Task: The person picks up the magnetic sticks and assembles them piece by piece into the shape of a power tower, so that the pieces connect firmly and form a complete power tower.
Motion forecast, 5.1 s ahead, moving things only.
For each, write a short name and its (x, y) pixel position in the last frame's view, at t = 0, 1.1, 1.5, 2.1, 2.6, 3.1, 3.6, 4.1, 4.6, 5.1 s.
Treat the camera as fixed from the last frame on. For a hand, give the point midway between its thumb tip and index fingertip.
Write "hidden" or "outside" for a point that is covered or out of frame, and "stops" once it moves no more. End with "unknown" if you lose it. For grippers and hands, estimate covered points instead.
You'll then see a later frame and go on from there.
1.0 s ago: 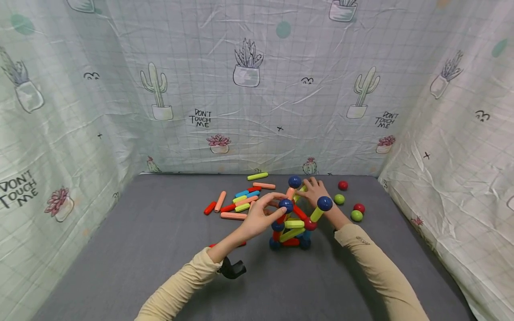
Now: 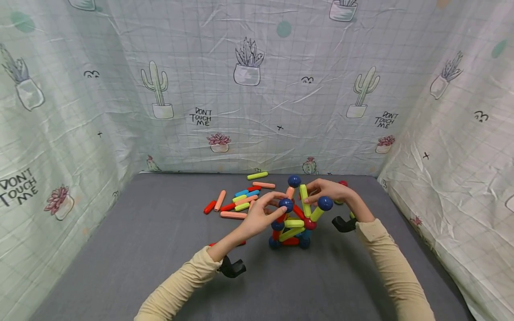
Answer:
long peach stick: (233, 214) (233, 214) (236, 215) (240, 215) (257, 184) (310, 204) (307, 213) (305, 214) (302, 214) (299, 215)
left hand: (285, 203) (281, 199) (247, 209) (234, 216) (260, 187) (310, 207) (302, 211) (299, 213) (298, 212) (281, 208)
right hand: (301, 201) (319, 192) (322, 203) (318, 203) (317, 204) (318, 203) (322, 205) (319, 205) (317, 205) (317, 200)

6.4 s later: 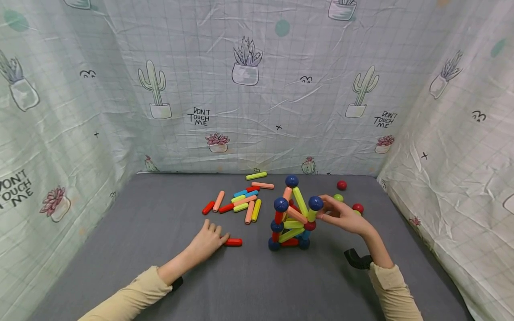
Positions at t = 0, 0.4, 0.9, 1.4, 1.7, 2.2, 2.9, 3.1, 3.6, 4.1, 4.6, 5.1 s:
magnetic stick and ball tower: (293, 225) (293, 225) (293, 225) (293, 226) (294, 226) (294, 225) (292, 223) (287, 219) (287, 209) stops
short red stick: (218, 242) (224, 211) (284, 202) (302, 204) (303, 203) (300, 204) (298, 203) (288, 196) (279, 183) stops
short red stick: (233, 242) (233, 242) (233, 242) (233, 242) (233, 242) (233, 242) (233, 242) (233, 242) (233, 242) (233, 242) (235, 243) (248, 225)
left hand: (220, 237) (223, 219) (284, 204) (302, 206) (302, 205) (290, 204) (274, 223) (269, 210) (271, 192) (251, 224) (232, 244) (248, 224)
right hand: (314, 210) (315, 206) (315, 204) (315, 204) (316, 205) (313, 213) (310, 219) (305, 223) (289, 219) (321, 186) (313, 180) (311, 182)

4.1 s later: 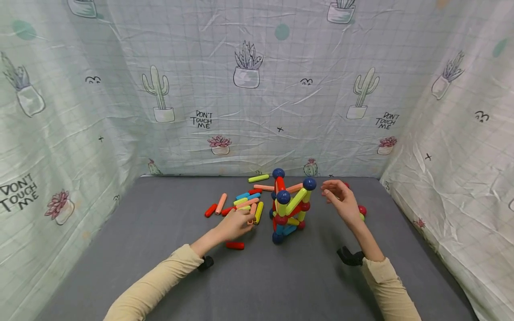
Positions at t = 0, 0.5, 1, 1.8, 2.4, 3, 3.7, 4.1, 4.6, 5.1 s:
short red stick: (235, 245) (237, 244) (250, 227) (299, 186) (301, 187) (298, 188) stops
short red stick: (210, 210) (210, 210) (210, 210) (210, 210) (210, 210) (210, 210) (213, 208) (214, 206) (225, 191) (237, 172)
left hand: (252, 226) (234, 246) (250, 225) (298, 189) (298, 190) (297, 188) (217, 199) (212, 210) (210, 208) (240, 175)
right hand: (322, 188) (314, 182) (312, 183) (312, 183) (312, 184) (311, 186) (304, 196) (304, 196) (306, 196) (314, 188)

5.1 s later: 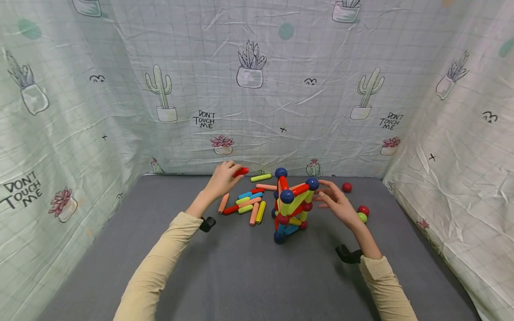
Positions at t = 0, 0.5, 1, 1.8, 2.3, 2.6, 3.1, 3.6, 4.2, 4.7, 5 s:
short red stick: (240, 171) (294, 168) (299, 175) stops
short lime green stick: (245, 209) (245, 209) (245, 209) (245, 209) (245, 209) (245, 209) (250, 197) (256, 185) (286, 161) stops
left hand: (243, 175) (296, 170) (301, 177) (299, 174) (265, 177) (250, 200) (247, 209) (259, 187) (288, 158) (260, 169) (242, 191)

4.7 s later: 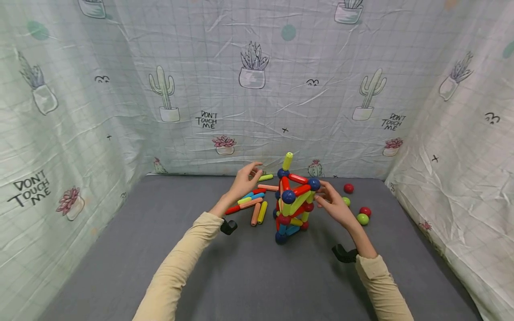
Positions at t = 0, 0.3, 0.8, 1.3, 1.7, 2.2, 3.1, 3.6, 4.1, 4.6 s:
short red stick: (233, 210) (233, 210) hidden hidden hidden (278, 170) (316, 173) stops
left hand: (262, 169) (244, 191) (243, 206) (244, 203) (238, 210) (278, 171) (304, 167) (251, 185) (245, 195) (244, 198)

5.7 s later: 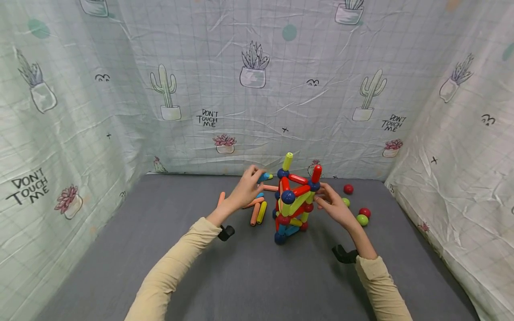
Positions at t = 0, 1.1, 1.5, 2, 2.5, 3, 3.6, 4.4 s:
short light blue stick: (264, 177) (289, 180) stops
lime green ball: (345, 202) (345, 202) (341, 201) (337, 173) (296, 144) (286, 144) stops
left hand: (264, 180) (290, 183) stops
right hand: (313, 191) (345, 191) (341, 200) (336, 174) (294, 147) (284, 145) (320, 151) (347, 179)

